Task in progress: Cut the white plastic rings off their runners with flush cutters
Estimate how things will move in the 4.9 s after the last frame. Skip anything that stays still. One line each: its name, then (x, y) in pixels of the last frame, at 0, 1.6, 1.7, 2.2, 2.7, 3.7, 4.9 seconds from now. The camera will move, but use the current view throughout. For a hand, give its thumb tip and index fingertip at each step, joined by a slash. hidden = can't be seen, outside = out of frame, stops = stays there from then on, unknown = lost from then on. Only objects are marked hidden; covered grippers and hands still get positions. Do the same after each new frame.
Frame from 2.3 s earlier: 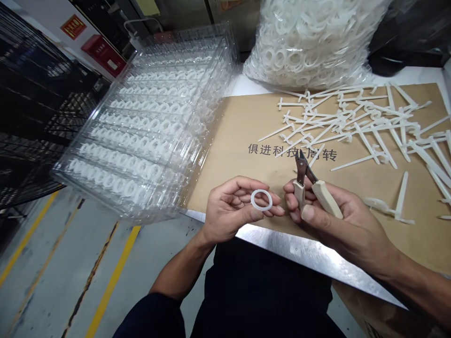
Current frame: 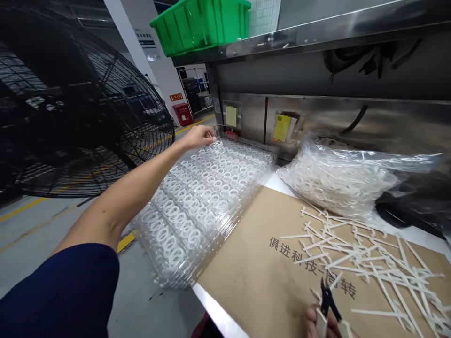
flush cutters with cream handles: hidden (316, 321) (315, 325) outside outside outside outside
white plastic runner: outside outside outside outside (384, 332) (290, 259) (308, 291)
white plastic ring: hidden hidden hidden hidden hidden (271, 261) (271, 296)
left hand: (217, 143)/(214, 138) (237, 135)/(241, 135) (245, 138)/(250, 137) outside outside/(378, 329) (275, 273)/(274, 257) (280, 318)/(274, 287)

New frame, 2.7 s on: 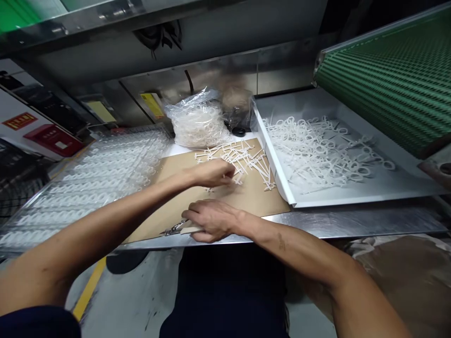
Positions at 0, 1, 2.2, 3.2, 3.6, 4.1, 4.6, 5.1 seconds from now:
flush cutters with cream handles: (180, 227) (193, 201) (191, 206) (191, 206) (192, 206) (194, 207) (197, 202) (194, 203)
white plastic runner: (233, 181) (190, 184) (198, 189) (204, 191) (206, 191) stops
white plastic ring: hidden (174, 192) (168, 202) stops
left hand: (229, 180)/(227, 181) (176, 194)/(175, 188) (174, 206)/(168, 197) stops
right hand: (193, 233)/(187, 221) (193, 208)/(188, 203) (189, 208)/(195, 219) (190, 208)/(192, 217) (191, 208)/(195, 218) (193, 209)/(196, 220) (197, 205)/(199, 217) (193, 205)/(199, 218)

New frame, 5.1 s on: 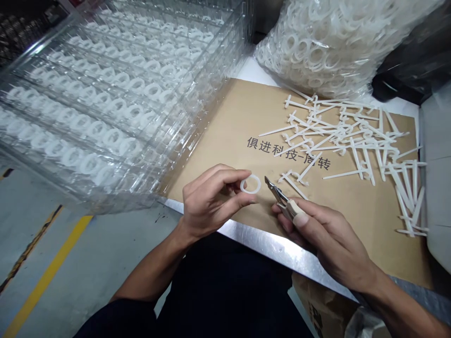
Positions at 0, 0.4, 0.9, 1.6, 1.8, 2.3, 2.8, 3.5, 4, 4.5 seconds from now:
flush cutters with cream handles: (284, 200) (285, 199) (267, 219) (257, 209) (272, 213) (268, 206) (273, 197) (333, 159) (321, 169) (293, 205)
white plastic runner: hidden hidden hidden hidden hidden outside outside (268, 174) (264, 168) (268, 167)
white plastic ring: hidden hidden hidden hidden hidden hidden hidden hidden (281, 172) (291, 161)
right hand: (291, 211)/(284, 228) (289, 210)/(277, 220) (274, 237)/(270, 221) (261, 235)/(263, 205) (269, 237)/(275, 221) (269, 226)/(272, 197) (274, 218)/(279, 193) (321, 169)/(325, 159) (316, 178)/(316, 158) (301, 223)/(280, 206)

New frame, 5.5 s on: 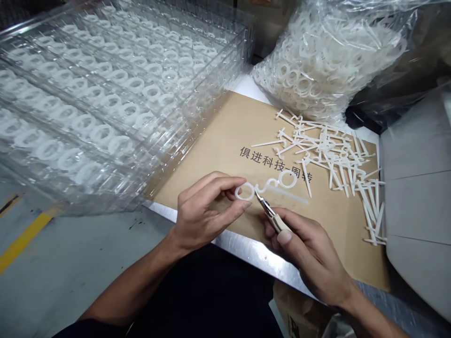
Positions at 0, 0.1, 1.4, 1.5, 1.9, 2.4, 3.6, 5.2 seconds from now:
white plastic runner: (273, 187) (273, 187) (275, 188) (272, 181) (308, 200) stops
white plastic ring: (245, 192) (245, 191) (246, 192) (248, 196) (245, 193) (246, 195) (244, 194) (4, 66)
white plastic ring: (287, 178) (287, 179) (290, 180) (298, 176) (300, 184) stops
left hand: (247, 198)/(247, 184) (247, 199)/(247, 184) (248, 199)/(252, 187) (249, 201)/(252, 189) (250, 204)/(247, 188) (253, 208)/(246, 188) (252, 208)/(246, 188) unknown
right hand: (275, 225)/(266, 230) (275, 225)/(266, 231) (276, 222)/(267, 235) (275, 221)/(267, 234) (278, 219)/(269, 229) (280, 222)/(265, 222) (279, 223)/(263, 219) unknown

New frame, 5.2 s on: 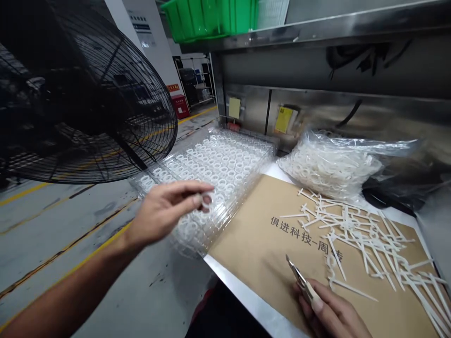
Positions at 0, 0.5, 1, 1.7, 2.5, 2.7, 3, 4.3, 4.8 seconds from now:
flush cutters with cream handles: hidden hidden (303, 285) (290, 305) (296, 300) (307, 283) (309, 286) (308, 285) (307, 282)
white plastic runner: (341, 284) (341, 284) (341, 284) (337, 263) (308, 249) (300, 237) (292, 241) (314, 258) (314, 259)
white plastic ring: (207, 198) (216, 130) hidden hidden hidden hidden hidden hidden hidden
white plastic ring: (330, 262) (330, 262) (330, 262) (329, 252) (296, 244) (287, 238) (278, 243) (285, 254) (284, 255)
left hand: (203, 200)/(211, 187) (221, 133)/(219, 133) (227, 130)/(228, 128) (323, 247)/(323, 251) (299, 248)/(302, 242) (292, 244)/(294, 235) (277, 248)/(280, 240) (284, 260)/(288, 251) (285, 261)/(289, 250)

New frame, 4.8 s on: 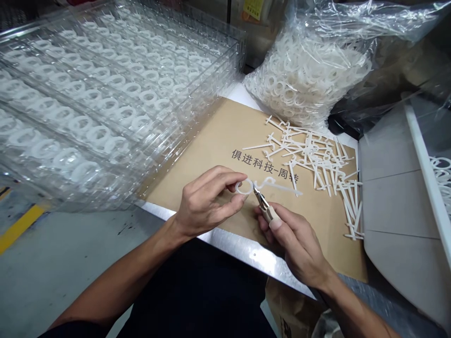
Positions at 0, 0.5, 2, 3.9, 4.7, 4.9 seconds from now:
flush cutters with cream handles: (265, 207) (269, 201) (264, 203) (274, 216) (313, 177) (305, 178)
white plastic runner: (273, 185) (289, 195) (289, 195) (289, 195) hidden hidden
white plastic runner with two rings: hidden hidden hidden outside (285, 197) (252, 188)
left hand: (244, 192)/(250, 180) (245, 193)/(245, 180) (242, 187)/(244, 175) outside unknown
right hand: (270, 216)/(258, 222) (272, 207)/(258, 217) (270, 210)/(257, 218) (272, 226)/(266, 228) (310, 182)/(297, 177) (306, 184)/(292, 176)

